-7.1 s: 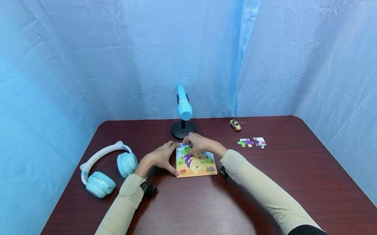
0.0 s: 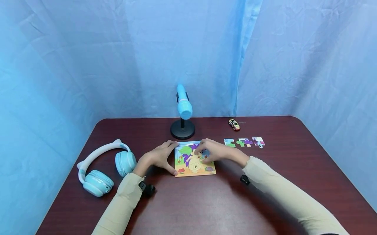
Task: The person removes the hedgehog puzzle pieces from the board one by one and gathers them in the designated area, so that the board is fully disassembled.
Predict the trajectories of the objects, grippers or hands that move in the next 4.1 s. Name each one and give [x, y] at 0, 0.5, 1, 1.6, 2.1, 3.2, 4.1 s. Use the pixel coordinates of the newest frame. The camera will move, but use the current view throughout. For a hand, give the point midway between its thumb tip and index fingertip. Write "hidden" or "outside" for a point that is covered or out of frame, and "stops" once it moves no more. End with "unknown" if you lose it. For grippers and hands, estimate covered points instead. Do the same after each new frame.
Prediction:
right hand: [200, 158] [201, 159] [202, 159] [202, 158] [203, 158] [203, 158] [208, 157]

